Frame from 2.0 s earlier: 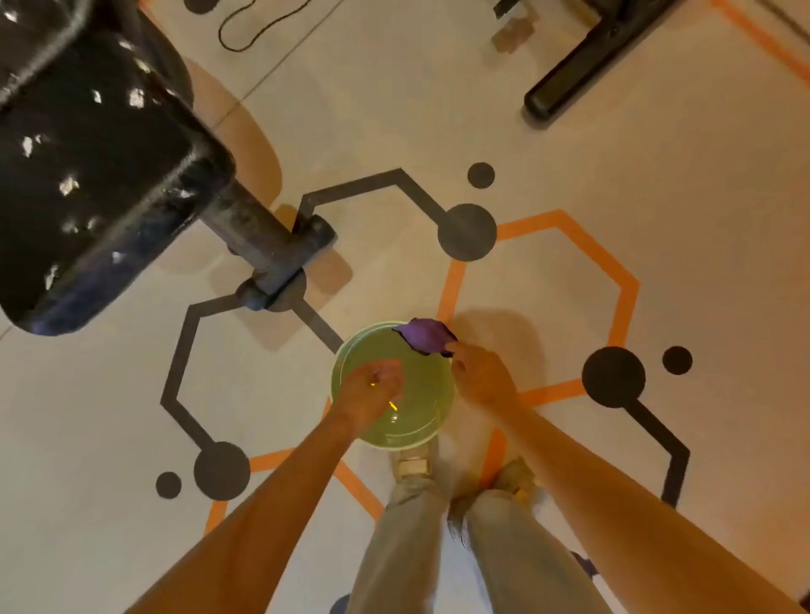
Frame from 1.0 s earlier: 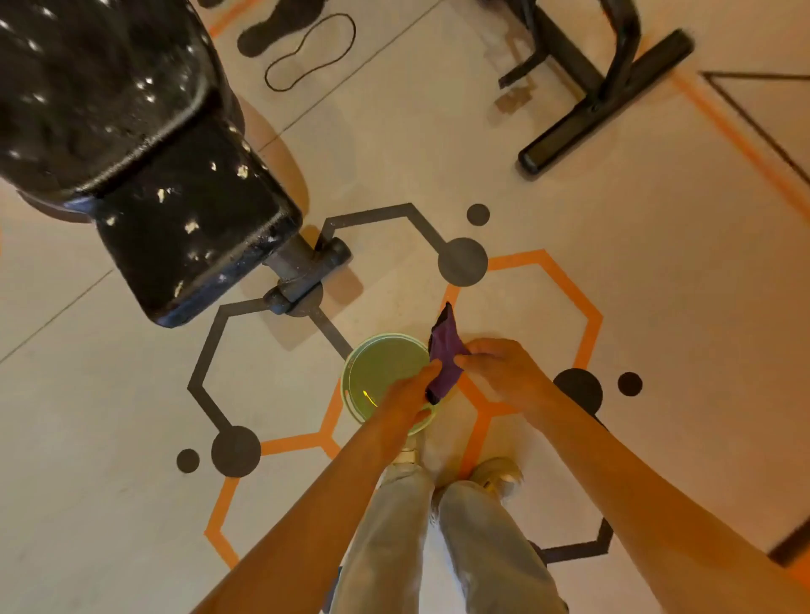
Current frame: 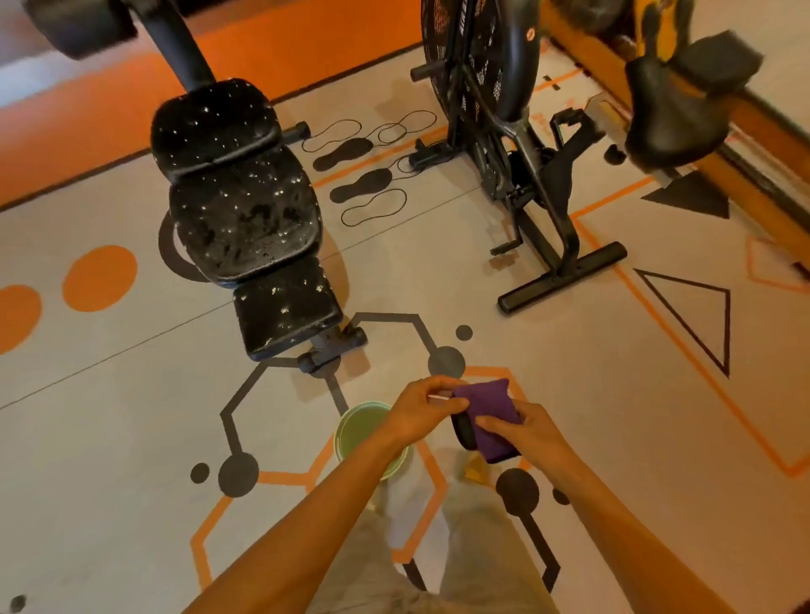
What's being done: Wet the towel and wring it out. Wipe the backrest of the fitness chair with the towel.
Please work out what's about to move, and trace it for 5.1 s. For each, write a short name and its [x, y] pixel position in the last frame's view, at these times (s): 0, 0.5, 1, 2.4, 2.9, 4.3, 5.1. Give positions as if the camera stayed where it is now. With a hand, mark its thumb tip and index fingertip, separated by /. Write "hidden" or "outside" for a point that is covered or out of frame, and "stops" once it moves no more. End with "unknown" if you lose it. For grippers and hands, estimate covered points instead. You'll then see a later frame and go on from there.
purple and black towel: [486, 415] [590, 433] [540, 271] [263, 62] [237, 75] [235, 81] [233, 82]
left hand: [465, 401]/[466, 389] [374, 463]/[373, 463] [357, 251]/[364, 249] [234, 107]/[238, 110] [229, 98]/[222, 97] [216, 106]/[203, 103] [216, 106]/[203, 102]
right hand: [479, 419]/[482, 404] [591, 432]/[596, 435] [539, 278]/[546, 284] [261, 58]/[263, 57] [237, 69]/[238, 68] [238, 92]/[232, 79] [240, 91]/[231, 82]

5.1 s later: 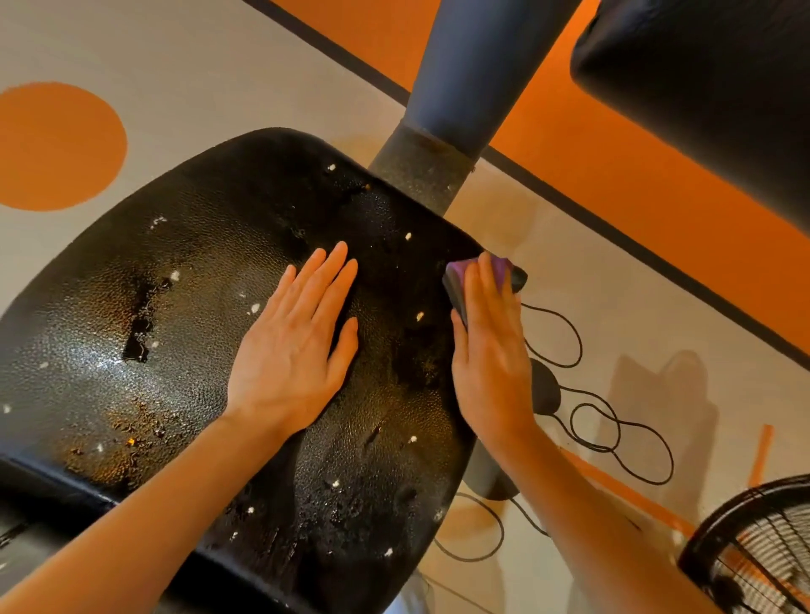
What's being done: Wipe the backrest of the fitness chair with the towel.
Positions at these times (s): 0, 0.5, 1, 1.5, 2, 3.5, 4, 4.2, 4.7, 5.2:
purple and black towel: [472, 281] [440, 228] [411, 218] [374, 278] [368, 190] [453, 217] [347, 147] [242, 136] [222, 218] [199, 154]
left hand: [354, 318]/[348, 258] [251, 291]/[242, 229] [235, 295]/[225, 235] [233, 294]/[223, 234] [215, 295]/[207, 233] [164, 305]/[156, 246] [166, 309]/[156, 246] [166, 307]/[156, 245] [162, 309]/[146, 246] [162, 309]/[149, 246]
right hand: [457, 316]/[472, 271] [418, 243]/[434, 200] [398, 246]/[417, 202] [356, 315]/[372, 263] [340, 211]/[367, 173] [460, 212]/[459, 219] [346, 141]/[348, 153] [230, 170]/[231, 123] [219, 260]/[222, 202] [180, 179]/[185, 125]

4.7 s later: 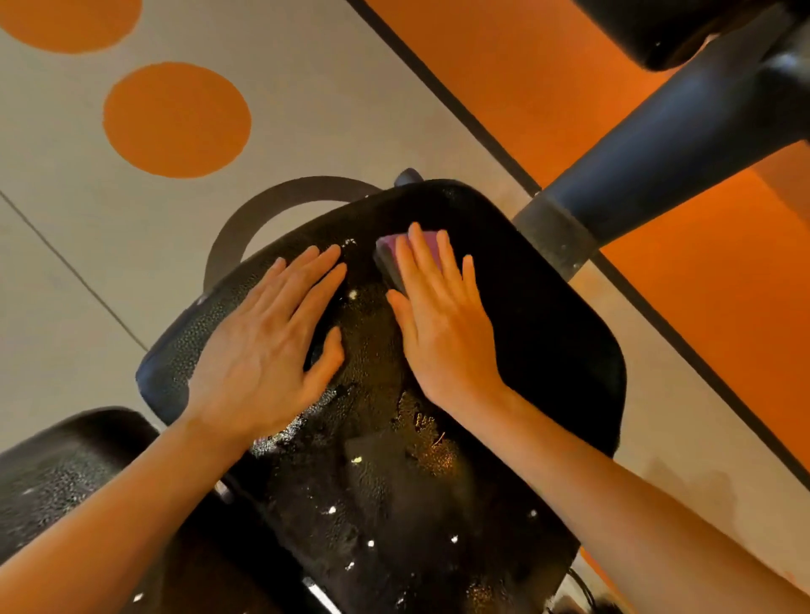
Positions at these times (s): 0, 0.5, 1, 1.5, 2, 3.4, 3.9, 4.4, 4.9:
purple and black towel: [406, 254] [396, 191] [429, 254] [451, 334] [448, 232] [285, 241] [323, 232] [360, 366] [336, 407]
left hand: [340, 325]/[336, 262] [340, 325]/[338, 263] [341, 323]/[339, 261] [339, 325]/[337, 263] [288, 363]/[285, 291] [234, 410]/[217, 334] stops
right hand: [396, 292]/[407, 239] [376, 209]/[389, 162] [416, 306]/[425, 247] [443, 366]/[459, 307] [438, 253]/[458, 205] [293, 268]/[280, 209] [307, 269]/[312, 209] [354, 419]/[345, 351] [326, 440]/[326, 366]

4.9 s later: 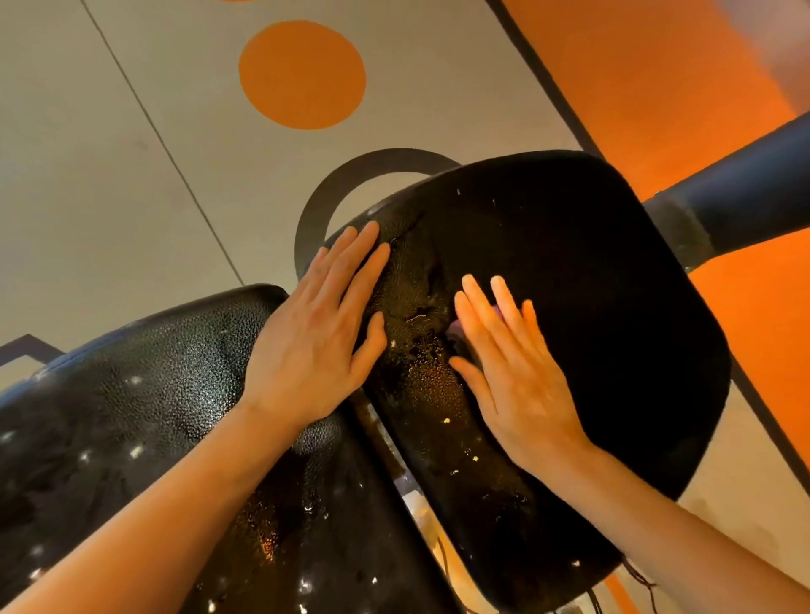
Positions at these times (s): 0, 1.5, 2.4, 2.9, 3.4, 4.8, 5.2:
purple and black towel: [466, 332] [366, 228] [385, 339] [406, 396] [394, 366] [529, 317] [591, 323]
left hand: [383, 309]/[379, 244] [289, 386]/[277, 317] [294, 391]/[279, 319] [297, 397]/[280, 322] [326, 437]/[309, 354] [408, 501]/[416, 423] [406, 501]/[415, 423]
right hand: [454, 358]/[461, 295] [355, 263]/[355, 207] [382, 391]/[360, 338] [406, 437]/[381, 385] [387, 406]/[373, 351] [508, 343]/[532, 299] [573, 338]/[601, 304]

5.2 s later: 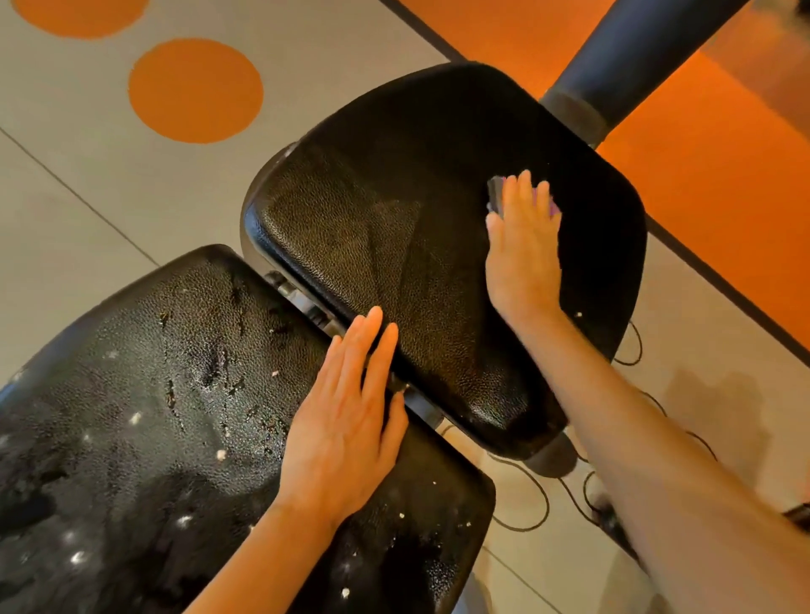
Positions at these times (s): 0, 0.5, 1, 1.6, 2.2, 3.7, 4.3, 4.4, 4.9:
purple and black towel: [513, 199] [484, 284] [463, 311] [497, 304] [498, 369] [558, 329] [579, 346] [537, 398] [627, 257]
left hand: [400, 391]/[387, 327] [398, 394]/[387, 326] [401, 395]/[388, 328] [399, 395]/[387, 328] [402, 393]/[386, 329] [479, 418]/[452, 345] [486, 421]/[458, 345] [490, 423]/[462, 347] [547, 380]/[544, 327]
right hand: [501, 215]/[516, 181] [468, 323]/[476, 268] [465, 349]/[452, 297] [486, 342]/[493, 289] [478, 407]/[467, 356] [544, 351]/[551, 306] [550, 370]/[565, 325] [521, 435]/[522, 375] [613, 273]/[628, 236]

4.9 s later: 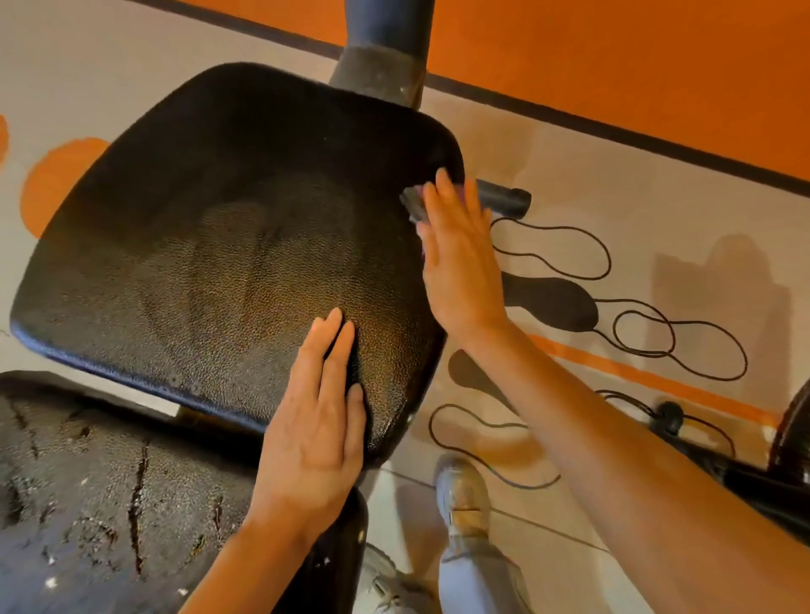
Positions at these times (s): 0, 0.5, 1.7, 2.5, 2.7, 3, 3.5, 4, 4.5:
purple and black towel: [433, 204] [427, 232] [464, 135] [469, 152] [474, 213] [474, 206] [469, 230] [443, 307] [405, 438]
left hand: [358, 381]/[351, 321] [363, 381]/[353, 319] [457, 229]/[462, 180] [453, 231]/[460, 184] [451, 231]/[458, 177] [440, 266]/[455, 211] [410, 348]/[429, 296] [405, 345]/[416, 296] [367, 422]/[375, 354]
right hand: [423, 227]/[427, 180] [415, 267]/[417, 223] [479, 128]/[446, 130] [472, 156]/[453, 148] [468, 232]/[472, 197] [475, 215]/[474, 184] [470, 234]/[465, 204] [436, 333]/[452, 295] [400, 466]/[409, 414]

